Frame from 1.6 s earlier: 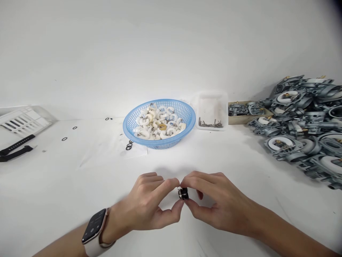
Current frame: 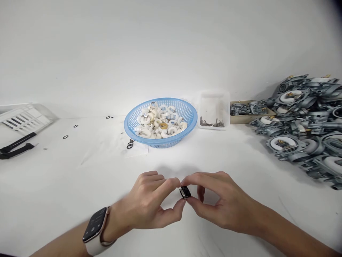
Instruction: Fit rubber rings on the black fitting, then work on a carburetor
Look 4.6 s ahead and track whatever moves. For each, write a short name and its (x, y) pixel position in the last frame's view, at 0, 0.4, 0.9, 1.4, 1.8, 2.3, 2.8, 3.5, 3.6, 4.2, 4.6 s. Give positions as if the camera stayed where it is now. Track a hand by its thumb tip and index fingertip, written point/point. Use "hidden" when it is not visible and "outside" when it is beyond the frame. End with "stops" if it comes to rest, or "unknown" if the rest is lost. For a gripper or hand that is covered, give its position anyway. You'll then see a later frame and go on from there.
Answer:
right hand: (192, 197)/(184, 189) (190, 198)/(183, 190) (190, 198)/(181, 189) (191, 197)/(182, 188) (190, 197)/(182, 188) (190, 198)/(183, 190) (189, 196)/(183, 189) (190, 197)/(183, 189) (191, 198)/(184, 191) (189, 198)/(184, 191) (189, 201)/(188, 198)

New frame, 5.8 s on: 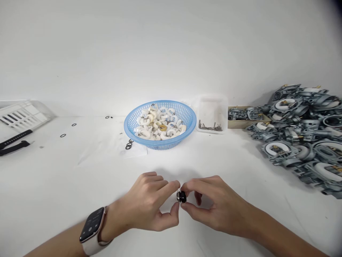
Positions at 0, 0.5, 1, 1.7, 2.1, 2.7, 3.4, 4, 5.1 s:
small black fitting: (182, 196) (188, 171) stops
gray carburetor with white float: (326, 176) (326, 176) (326, 176) (266, 191) (197, 186) (190, 192) (189, 193) stops
left hand: (173, 200)/(182, 191) (173, 192)/(182, 186) (161, 201)/(183, 201) (177, 201)/(176, 206) (185, 205)/(178, 187) (177, 206)/(183, 182) (178, 206)/(183, 183) (177, 214)/(186, 178) (189, 213)/(186, 179)
right hand: (185, 203)/(183, 200) (195, 171)/(188, 165) (332, 172)/(337, 156) (274, 201)/(263, 174) (206, 196)/(190, 176) (205, 192)/(196, 177) (203, 189)/(195, 180) (201, 182)/(197, 188) (203, 197)/(197, 192)

